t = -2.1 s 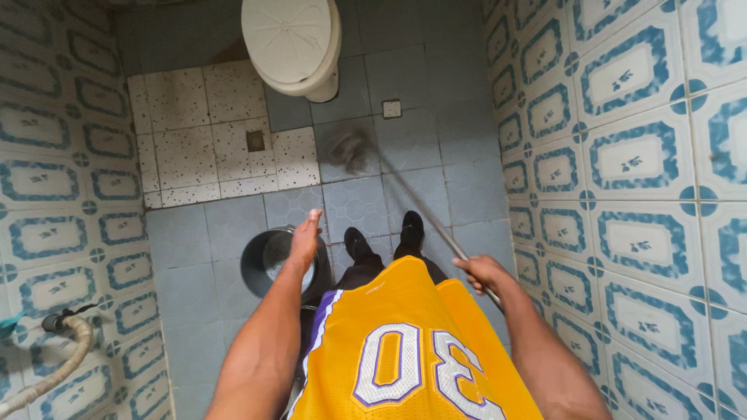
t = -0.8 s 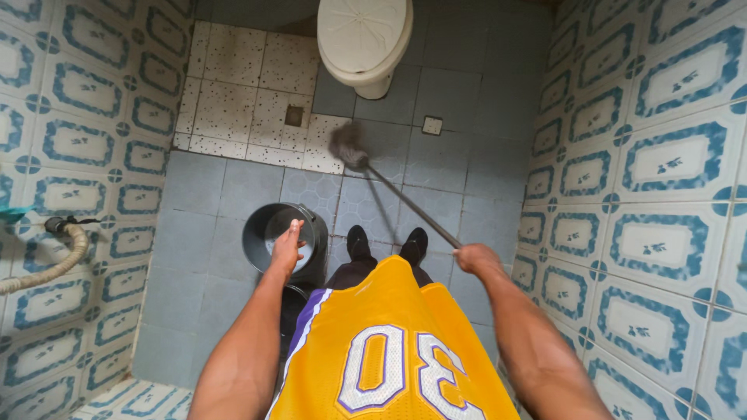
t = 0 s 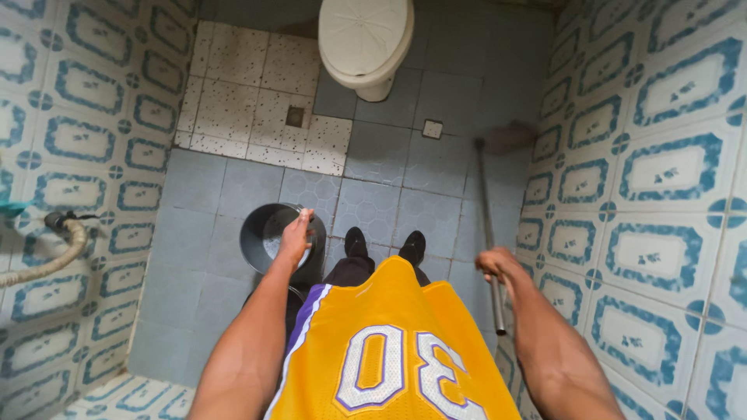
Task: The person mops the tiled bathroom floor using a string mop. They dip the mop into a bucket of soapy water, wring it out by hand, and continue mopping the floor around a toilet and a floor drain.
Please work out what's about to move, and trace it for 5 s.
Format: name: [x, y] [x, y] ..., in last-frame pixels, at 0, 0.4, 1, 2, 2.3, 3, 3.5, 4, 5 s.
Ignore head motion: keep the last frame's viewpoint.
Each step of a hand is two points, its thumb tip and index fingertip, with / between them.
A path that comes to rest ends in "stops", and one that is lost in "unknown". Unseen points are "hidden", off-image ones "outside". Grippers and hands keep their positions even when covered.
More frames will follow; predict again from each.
string mop with metal handle: [488, 224] [411, 195] [511, 243] [394, 225] [448, 224] [435, 210] [399, 211] [498, 254] [404, 213]
left hand: [304, 212]/[312, 211] [276, 223]/[284, 221] [315, 196]/[323, 197] [297, 210]/[305, 210] [311, 208]/[319, 208] [279, 216]/[289, 215] [276, 224]/[285, 224] [327, 190]/[335, 191] [290, 210]/[299, 210]
right hand: [479, 263]/[485, 269] [441, 233]/[452, 240] [520, 306]/[524, 315] [423, 280]/[430, 282] [469, 295]/[479, 304] [443, 251]/[447, 258] [445, 251]/[461, 265] [503, 329]/[516, 340] [440, 271]/[443, 272]

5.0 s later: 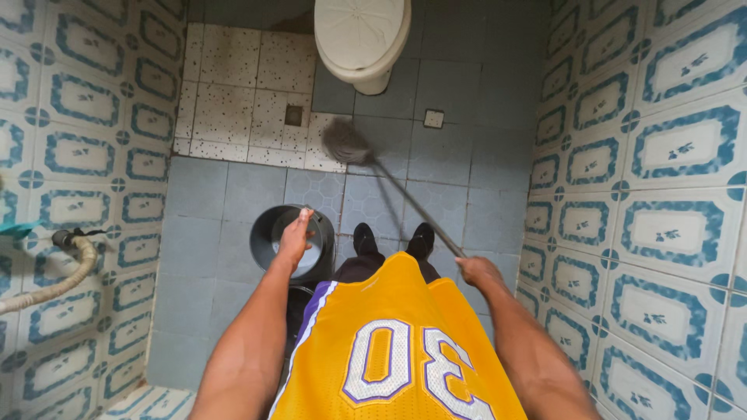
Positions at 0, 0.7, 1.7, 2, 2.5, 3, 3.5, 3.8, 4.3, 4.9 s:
string mop with metal handle: [416, 207] [507, 264] [490, 244] [527, 265] [462, 226] [415, 208] [514, 222] [522, 224] [408, 193] [497, 188]
left hand: [304, 213]/[312, 212] [342, 191]/[348, 193] [339, 194]/[345, 196] [352, 186]/[357, 188] [323, 201]/[330, 200] [307, 230]/[316, 229] [327, 212]/[335, 211] [338, 208]/[346, 208] [318, 229]/[320, 225] [330, 216]/[330, 210]
right hand: [457, 261]/[459, 262] [506, 324]/[509, 338] [512, 309]/[519, 321] [513, 339]/[523, 341] [465, 269]/[467, 267] [427, 251]/[436, 253] [500, 252]/[502, 265] [498, 286]/[504, 294] [434, 246]/[447, 253] [512, 246]/[515, 266]

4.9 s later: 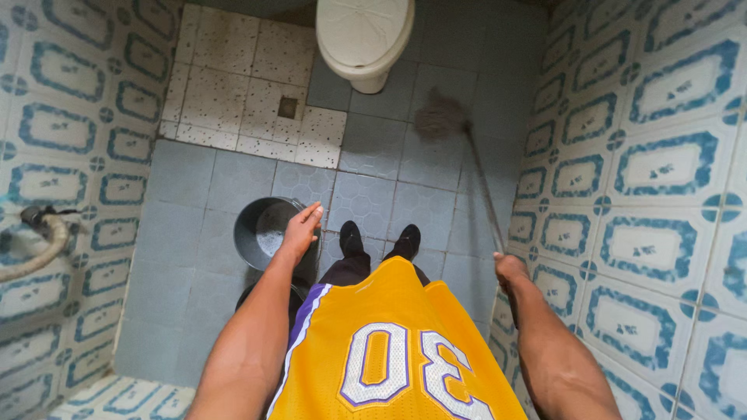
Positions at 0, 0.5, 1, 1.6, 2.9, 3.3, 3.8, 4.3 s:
string mop with metal handle: [486, 195] [456, 211] [406, 204] [494, 235] [484, 230] [411, 201] [471, 155] [539, 194]
left hand: [320, 211]/[319, 204] [325, 211]/[325, 205] [318, 214]/[318, 209] [330, 198]/[331, 191] [333, 198]/[334, 192] [323, 195]/[324, 188] [317, 208]/[316, 200] [352, 181]/[350, 175]
right hand: [496, 252]/[498, 273] [453, 271]/[459, 277] [453, 259]/[463, 266] [475, 291]/[480, 294] [466, 283]/[468, 284] [426, 249]/[439, 259] [502, 191]/[517, 206] [528, 236]/[524, 252]

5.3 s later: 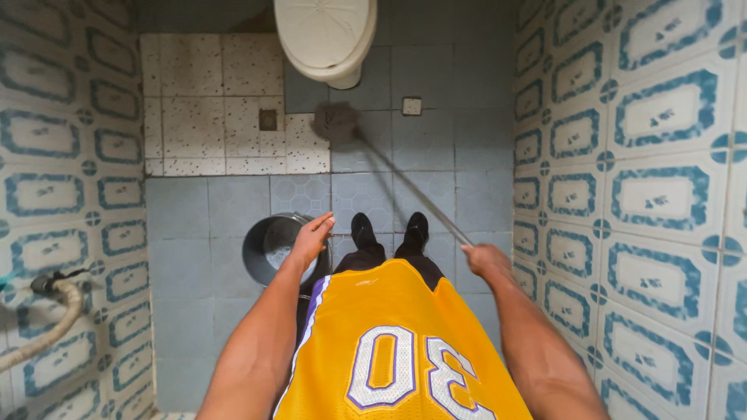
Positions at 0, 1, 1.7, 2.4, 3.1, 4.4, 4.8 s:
string mop with metal handle: [409, 187] [419, 223] [504, 227] [503, 209] [548, 191] [468, 173] [564, 212]
left hand: [332, 221]/[332, 215] [367, 211]/[369, 205] [362, 204]/[362, 196] [357, 208]/[357, 201] [360, 209]/[359, 201] [356, 209]/[355, 202] [367, 199]/[365, 193]
right hand: [465, 245]/[474, 255] [463, 300]/[465, 303] [536, 295]/[549, 307] [475, 244]/[490, 243] [544, 201]/[542, 206] [453, 206]/[461, 219] [601, 237]/[604, 243]

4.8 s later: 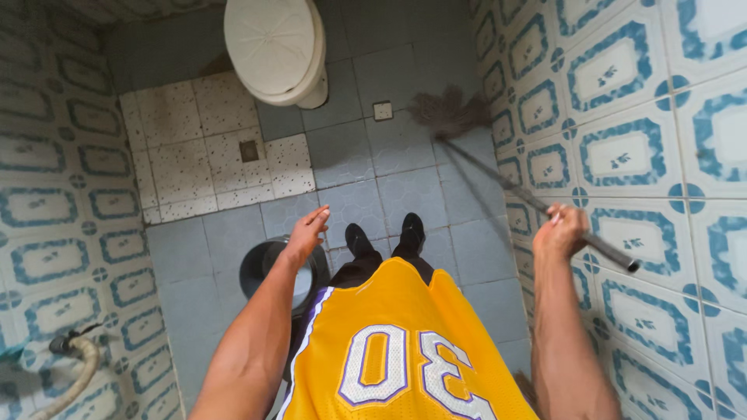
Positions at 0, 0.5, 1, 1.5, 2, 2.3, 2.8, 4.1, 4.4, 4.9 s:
string mop with metal handle: [519, 190] [383, 175] [400, 165] [513, 202] [389, 221] [325, 222] [427, 152] [376, 163] [463, 139] [413, 103]
left hand: [325, 214]/[326, 207] [305, 233]/[307, 225] [300, 238]/[303, 230] [329, 221]/[332, 215] [326, 222]/[328, 215] [308, 235]/[310, 229] [307, 236]/[310, 228] [297, 245]/[301, 238] [299, 240]/[302, 233] [288, 244]/[289, 234]
right hand: [559, 209]/[562, 214] [396, 204]/[398, 200] [409, 221]/[413, 221] [539, 220]/[542, 222] [422, 238]/[421, 237] [345, 270]/[352, 262] [438, 184]/[434, 183] [384, 200]/[388, 200] [475, 159]/[480, 156] [430, 114]/[430, 111]

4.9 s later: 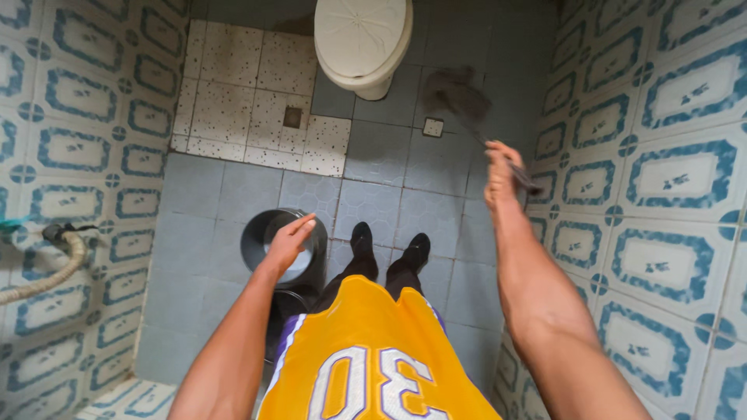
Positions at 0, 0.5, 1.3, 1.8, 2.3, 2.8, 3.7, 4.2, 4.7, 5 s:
string mop with metal handle: [481, 138] [464, 141] [510, 233] [415, 230] [441, 236] [423, 247] [369, 230] [372, 241] [323, 266] [357, 264]
left hand: [312, 226]/[315, 216] [316, 249]/[318, 239] [368, 227]/[370, 219] [398, 254]/[399, 225] [455, 258]/[460, 248] [420, 240]/[418, 238] [358, 232]/[359, 231] [357, 252]/[358, 252] [344, 274]/[345, 266] [341, 304]/[343, 299]
right hand: [493, 154]/[495, 151] [471, 190]/[471, 190] [533, 271]/[537, 273] [426, 257]/[430, 261] [444, 273]/[442, 262] [447, 285]/[450, 285] [394, 239]/[405, 231] [371, 254]/[375, 242] [365, 268]/[366, 257] [378, 266]/[382, 261]

